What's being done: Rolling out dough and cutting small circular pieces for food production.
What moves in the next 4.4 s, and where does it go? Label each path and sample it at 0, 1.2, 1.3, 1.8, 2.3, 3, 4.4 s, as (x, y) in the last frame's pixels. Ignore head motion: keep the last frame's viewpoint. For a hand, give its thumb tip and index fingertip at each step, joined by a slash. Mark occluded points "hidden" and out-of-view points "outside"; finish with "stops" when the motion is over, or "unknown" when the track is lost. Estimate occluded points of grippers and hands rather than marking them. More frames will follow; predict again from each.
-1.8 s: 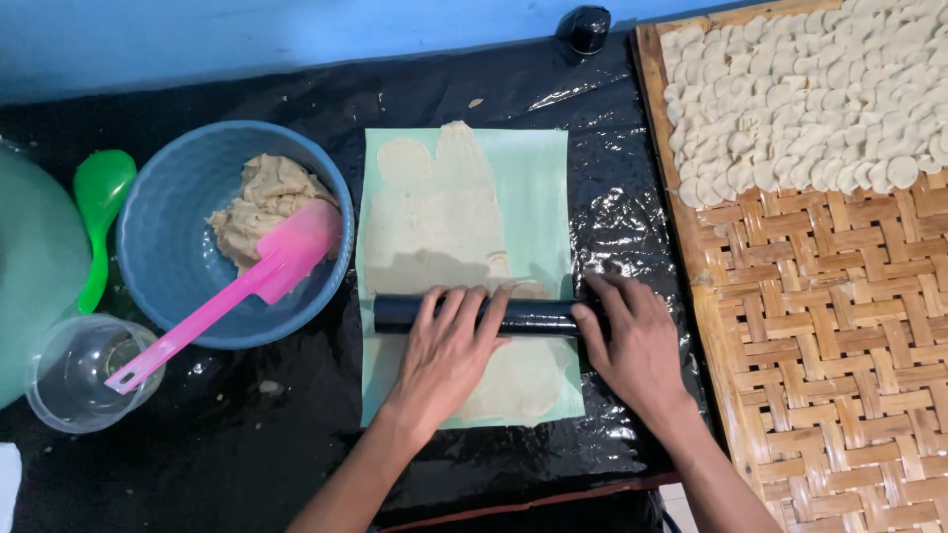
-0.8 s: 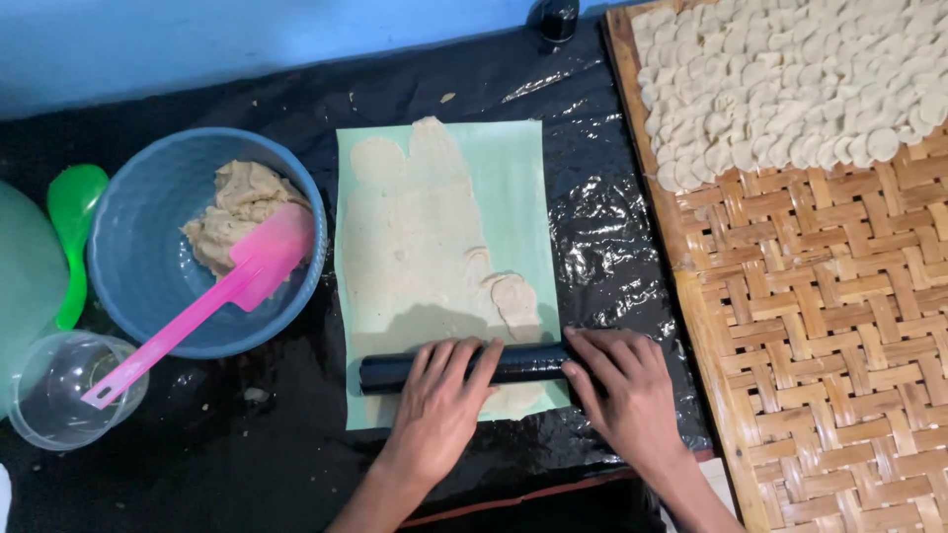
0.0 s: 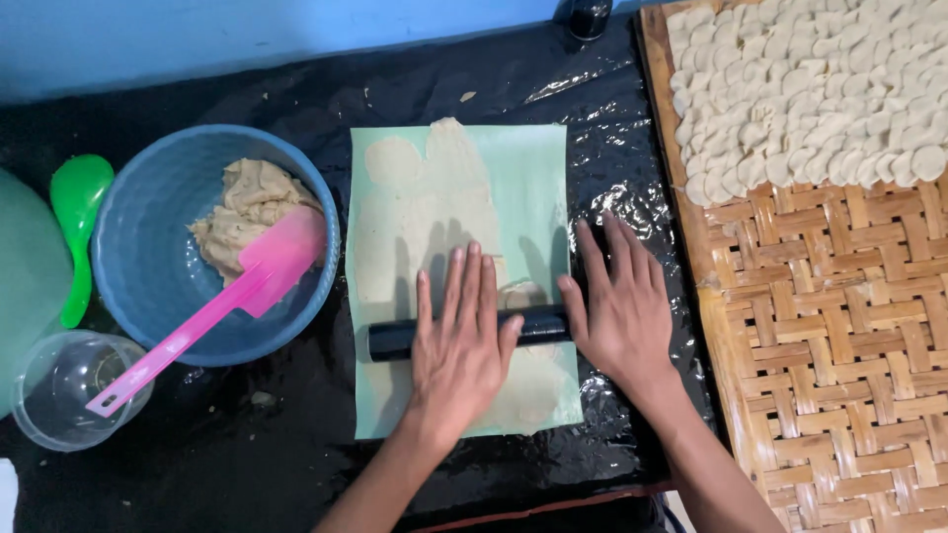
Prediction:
black rolling pin: (511, 329) (517, 340) (520, 353) (522, 403) (512, 350) (518, 335) (511, 302)
left hand: (520, 317)/(484, 256) (513, 317)/(488, 258) (513, 345)/(488, 287) (488, 421)/(498, 380) (493, 372)/(487, 318) (531, 354)/(491, 280) (514, 311)/(486, 255)
right hand: (564, 279)/(586, 221) (572, 311)/(592, 260) (577, 345)/(604, 291) (584, 443)/(596, 396) (569, 373)/(570, 323) (559, 339)/(581, 280) (561, 260)/(584, 213)

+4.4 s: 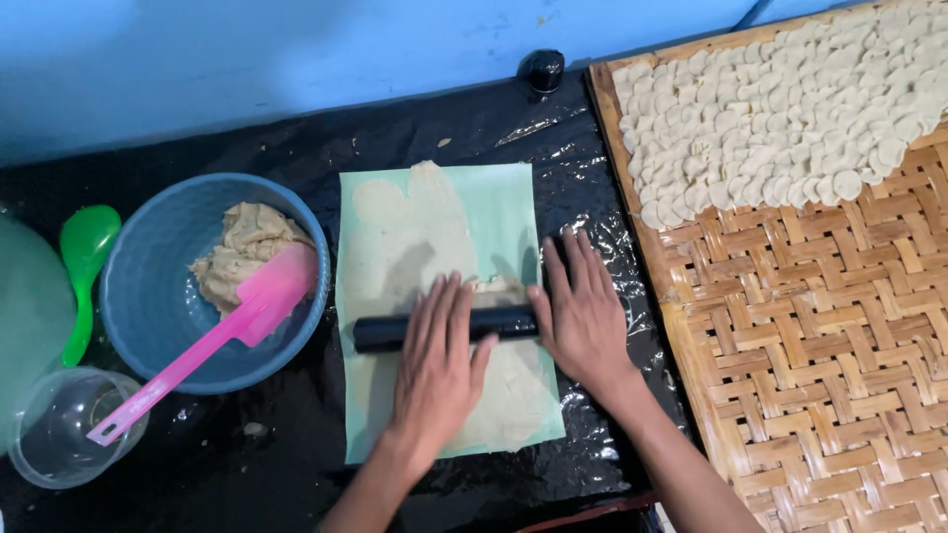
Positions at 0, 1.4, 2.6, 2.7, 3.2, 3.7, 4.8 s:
black rolling pin: (489, 324) (493, 273) (497, 345) (496, 333) (495, 300) (502, 294) (487, 255)
left hand: (492, 333)/(462, 281) (467, 302)/(466, 257) (491, 337)/(453, 282) (488, 303)/(452, 247) (468, 228)/(436, 188) (490, 324)/(480, 283) (491, 193)/(440, 142)
right hand: (535, 282)/(553, 237) (544, 198)/(530, 135) (541, 324)/(555, 267) (537, 294)/(546, 240) (549, 191)/(570, 152) (558, 262)/(557, 245) (532, 182)/(541, 147)

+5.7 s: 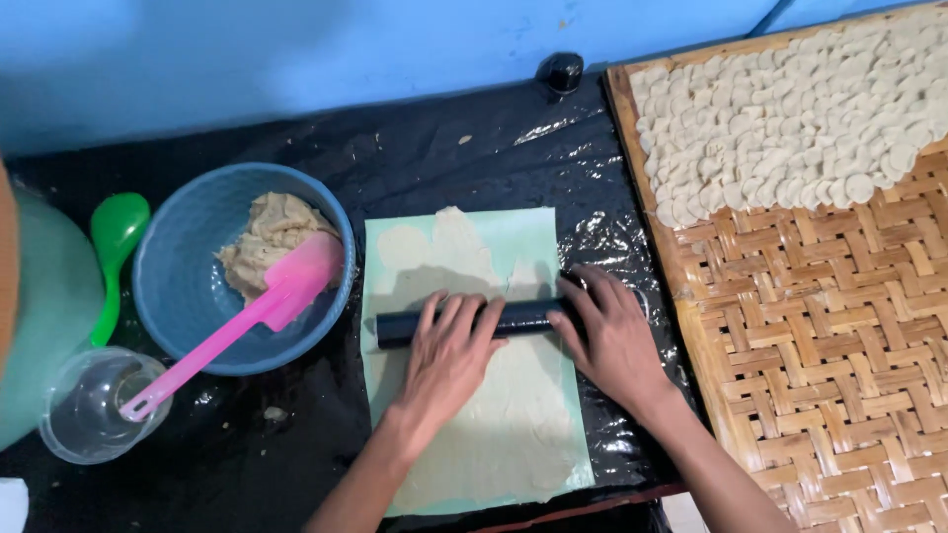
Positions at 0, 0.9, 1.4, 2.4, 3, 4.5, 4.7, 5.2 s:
black rolling pin: (512, 318) (504, 293) (508, 226) (518, 296) (515, 290) (515, 290) (515, 290) (518, 327)
pink spatula: (244, 321) (244, 321) (244, 321) (230, 320) (244, 299) (354, 313) (403, 289) (446, 251)
small lump of dough: hidden hidden hidden hidden hidden (419, 241) (472, 226) (500, 226)
left hand: (502, 341)/(498, 299) (514, 295)/(478, 236) (507, 162)/(466, 111) (253, 313)/(244, 294) (273, 283)/(279, 295) (374, 293)/(366, 293) (420, 281)/(410, 283) (447, 258)/(477, 218)
right hand: (555, 315)/(565, 281) (540, 285)/(563, 231) (550, 148)/(562, 129) (530, 285)/(534, 242) (352, 266)/(365, 214) (498, 240)/(491, 212) (555, 235)/(562, 181) (569, 307)/(583, 254)

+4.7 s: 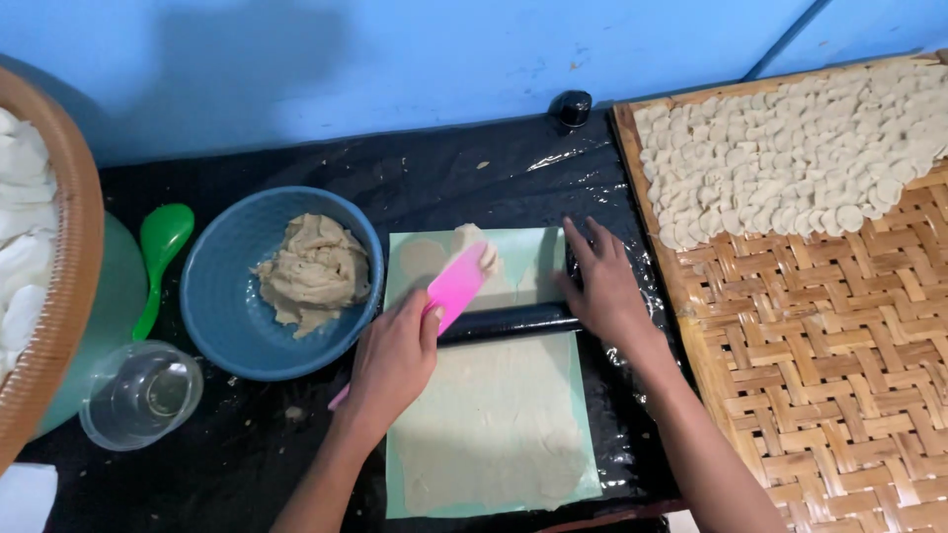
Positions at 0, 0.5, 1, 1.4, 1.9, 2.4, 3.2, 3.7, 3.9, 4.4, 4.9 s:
black rolling pin: (521, 320) (527, 356) (527, 360) (526, 360) (526, 361) (526, 360) (512, 348) (517, 278) (520, 286) (531, 323) (524, 264)
pink spatula: (422, 315) (461, 282) (464, 297) (461, 302) (442, 298) (291, 321) stops
small lump of dough: (487, 258) (512, 260) (532, 262) (531, 266) stops
left hand: (437, 309)/(427, 311) (462, 289)/(490, 252) (473, 308)/(498, 269) (478, 307)/(497, 280) (451, 303)/(473, 259) (402, 328)/(394, 288) (494, 375)/(504, 327) (503, 303)/(510, 262) (506, 308)/(513, 257) (506, 341)/(509, 301) (511, 288)/(507, 246)
right hand: (562, 269)/(568, 220) (577, 337)/(589, 286) (572, 339)/(578, 295) (572, 337)/(576, 295) (569, 337)/(576, 296) (565, 382)/(563, 336) (519, 253)/(502, 239) (566, 263)/(569, 224) (569, 281)/(582, 232) (588, 349)/(588, 313) (573, 268)/(574, 227)

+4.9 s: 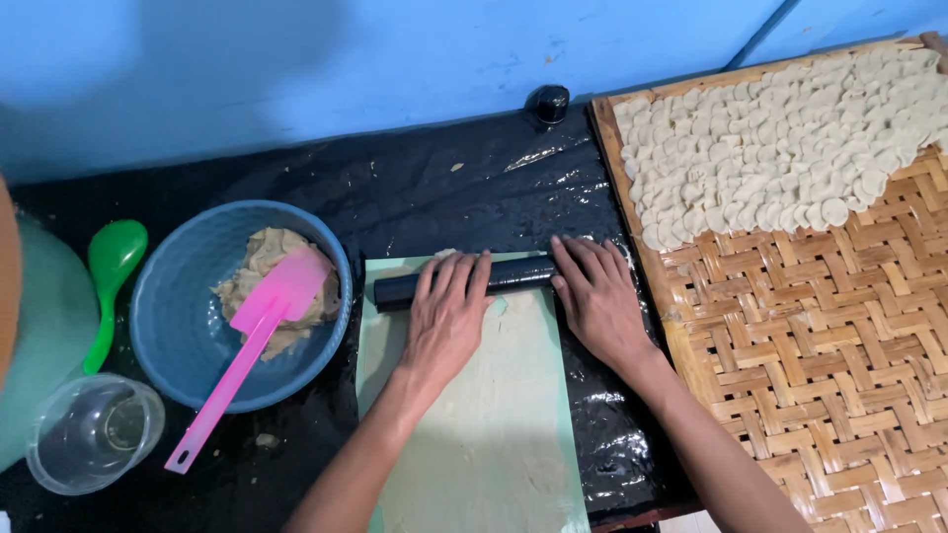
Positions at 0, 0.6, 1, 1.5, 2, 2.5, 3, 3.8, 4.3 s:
black rolling pin: (504, 275) (500, 238) (502, 285) (503, 248) (511, 304) (515, 284) (510, 234) (522, 299) (521, 277)
left hand: (491, 301)/(486, 258) (492, 263)/(484, 215) (496, 308)/(490, 265) (493, 229)/(478, 190) (503, 338)/(496, 281) (467, 311)/(485, 261) (492, 257)/(481, 206) (494, 345)/(483, 292) (506, 244)/(482, 198)
right hand: (555, 279)/(556, 236) (542, 196)/(554, 175) (557, 254)/(560, 225) (545, 187)/(562, 156) (558, 312)/(582, 258) (563, 270)/(581, 230) (579, 178)/(587, 198) (570, 310)/(591, 258) (556, 248)/(576, 211)

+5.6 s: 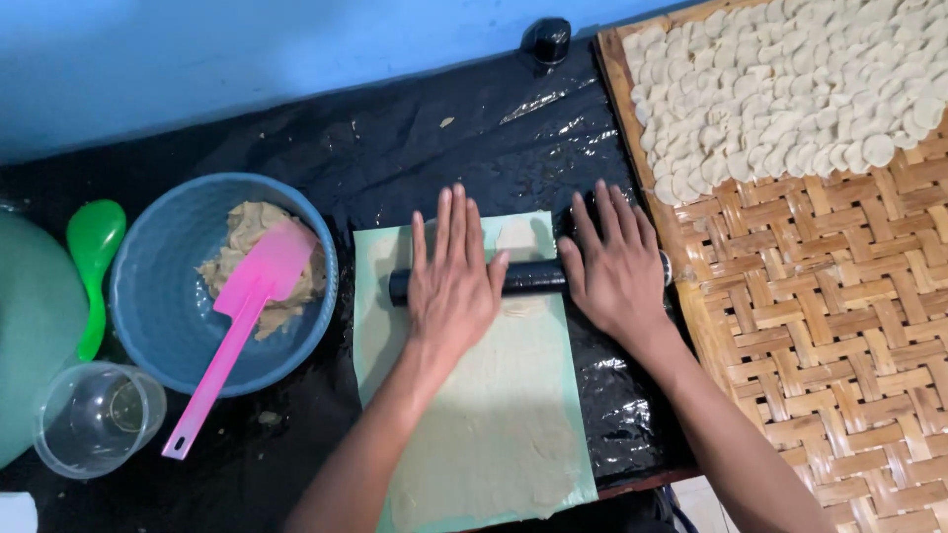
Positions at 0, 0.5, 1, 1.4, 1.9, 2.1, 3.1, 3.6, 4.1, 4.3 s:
black rolling pin: (530, 277) (535, 344) (534, 314) (537, 346) (540, 376) (545, 383) (553, 352) stops
pink spatula: (241, 327) (241, 327) (241, 327) (241, 327) (241, 327) (241, 327) (225, 344) (232, 344) (261, 321) (273, 327)
left hand: (506, 251)/(468, 201) (513, 395)/(482, 334) (518, 288)/(486, 226) (519, 358)/(491, 299) (514, 416)/(498, 358) (503, 422)/(505, 373) (240, 358)/(230, 341) (252, 314)/(245, 343) (277, 283)/(277, 303) (287, 291)/(289, 302)
right hand: (562, 241)/(580, 193) (584, 383)/(603, 328) (565, 277)/(581, 229) (572, 349)/(594, 292) (580, 324)/(595, 278) (566, 242)/(564, 202) (362, 272)/(364, 235) (357, 309)/(364, 243) (360, 314)/(370, 243) (360, 311)/(372, 243)

